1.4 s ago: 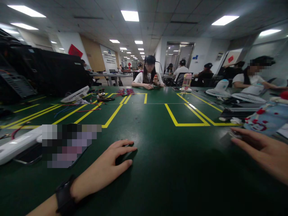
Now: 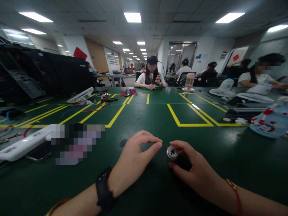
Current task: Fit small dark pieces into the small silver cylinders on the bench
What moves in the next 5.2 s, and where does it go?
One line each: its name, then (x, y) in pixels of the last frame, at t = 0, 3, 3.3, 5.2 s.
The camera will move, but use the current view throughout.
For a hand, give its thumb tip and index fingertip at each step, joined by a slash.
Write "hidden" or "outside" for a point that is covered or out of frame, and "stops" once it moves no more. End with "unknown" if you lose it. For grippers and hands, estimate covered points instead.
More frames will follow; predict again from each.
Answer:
small silver cylinder: (172, 155) hidden hidden (260, 145)
left hand: (161, 145)/(165, 146) (132, 154)/(136, 148) (132, 154)/(137, 148) (129, 145)/(133, 140)

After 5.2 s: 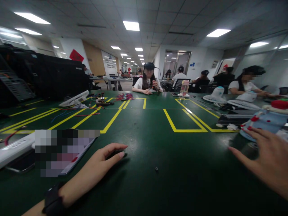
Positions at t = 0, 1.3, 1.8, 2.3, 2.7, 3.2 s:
small silver cylinder: (250, 149) (250, 149) (250, 149) (209, 157) (162, 165) (164, 166)
left hand: (125, 152)/(129, 147) (126, 159)/(130, 154) (126, 160)/(130, 155) (128, 159)/(132, 156) (127, 156)/(131, 154) (166, 157)/(171, 161)
right hand: (223, 149)/(229, 132) (255, 141)/(260, 143) unknown

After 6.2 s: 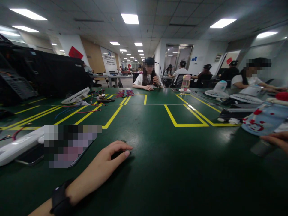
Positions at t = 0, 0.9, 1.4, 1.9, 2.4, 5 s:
small silver cylinder: (261, 148) (261, 148) (208, 150) (165, 153) (168, 154) (252, 146)
small dark ring-shaped piece: hidden hidden hidden (164, 149) (158, 157) hidden
left hand: (129, 151)/(134, 149) (130, 152)/(134, 150) (132, 152)/(135, 150) (151, 149)/(154, 145) (156, 156)/(161, 155) (127, 156)/(131, 147)

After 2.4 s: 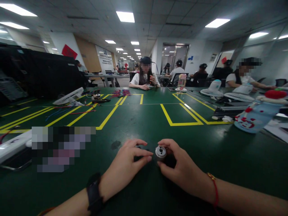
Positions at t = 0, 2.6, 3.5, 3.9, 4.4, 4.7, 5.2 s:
small silver cylinder: (161, 154) (243, 143) (159, 154) (164, 152) (244, 142) stops
left hand: (150, 156)/(155, 155) (120, 156)/(125, 148) (158, 146)/(162, 146) (150, 159)/(154, 152) (121, 153)/(125, 148) stops
right hand: (162, 165)/(158, 145) (249, 137)/(252, 134) (160, 165)/(159, 140) (168, 157)/(164, 135) (241, 142)/(248, 130) (180, 158)/(175, 143) (186, 141)/(186, 146)

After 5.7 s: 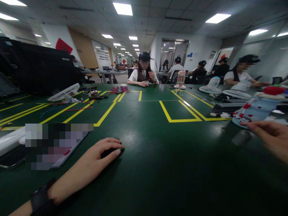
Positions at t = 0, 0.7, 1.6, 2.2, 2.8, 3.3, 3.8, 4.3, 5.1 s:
small silver cylinder: (241, 138) (241, 138) (199, 137) (156, 147) (159, 148) (237, 138) stops
small dark ring-shaped piece: hidden hidden hidden (155, 143) (153, 153) (151, 154) (150, 152) hidden hidden
left hand: (120, 152)/(124, 146) (120, 153)/(124, 146) (120, 153)/(125, 147) (153, 144)/(158, 142) (151, 155)/(156, 149) (115, 141)/(120, 132) (120, 147)/(125, 138) (121, 146)/(126, 141) (120, 148)/(126, 141)

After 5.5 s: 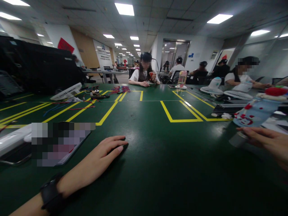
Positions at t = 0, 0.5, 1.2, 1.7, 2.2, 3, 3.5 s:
small silver cylinder: (238, 140) (238, 140) (238, 140) (203, 143) (160, 147) (157, 146) (161, 145)
small dark ring-shaped piece: hidden hidden hidden hidden hidden (157, 137) (153, 151)

